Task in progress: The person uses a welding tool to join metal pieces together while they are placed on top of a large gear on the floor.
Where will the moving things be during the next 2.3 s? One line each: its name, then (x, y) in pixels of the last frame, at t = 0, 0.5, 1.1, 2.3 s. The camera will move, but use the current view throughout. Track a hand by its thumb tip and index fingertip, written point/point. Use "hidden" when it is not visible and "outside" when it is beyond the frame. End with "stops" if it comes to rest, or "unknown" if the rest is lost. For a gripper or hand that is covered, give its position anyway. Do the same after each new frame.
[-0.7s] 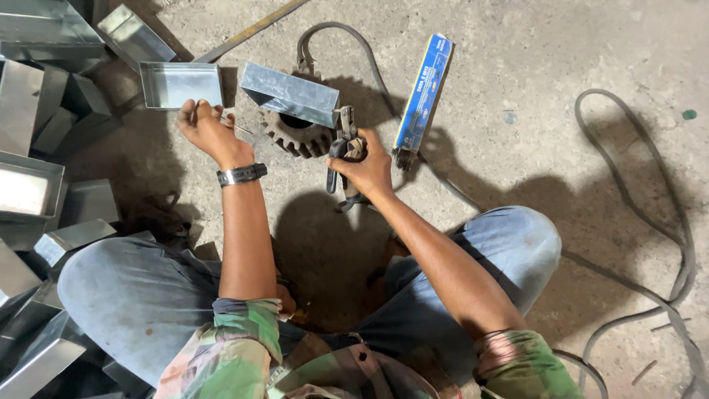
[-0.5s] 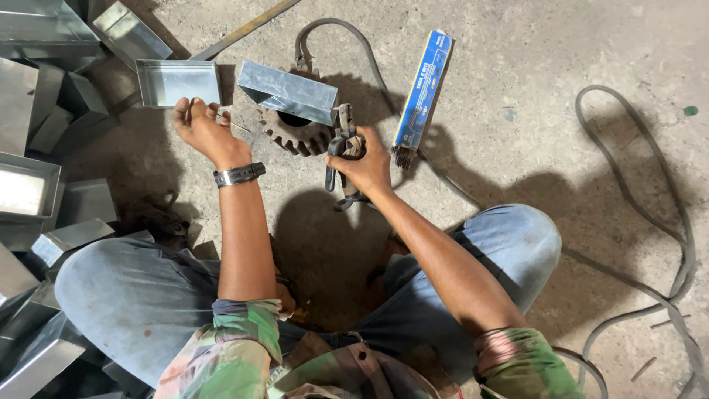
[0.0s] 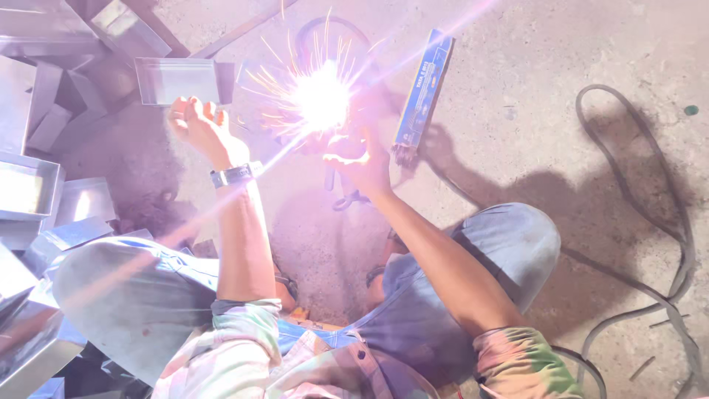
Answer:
welding electrode holder: (347, 145) (346, 147) (360, 139) (351, 144)
rectangular sheet-metal box: (286, 91) (286, 91) (285, 94) (298, 108)
left hand: (193, 105)/(182, 103) (196, 106)/(186, 103) (271, 81)/(260, 75) (302, 115)/(298, 92)
right hand: (325, 157)/(348, 130) (325, 159)/(347, 134) (339, 146)/(370, 129) (332, 155)/(363, 132)

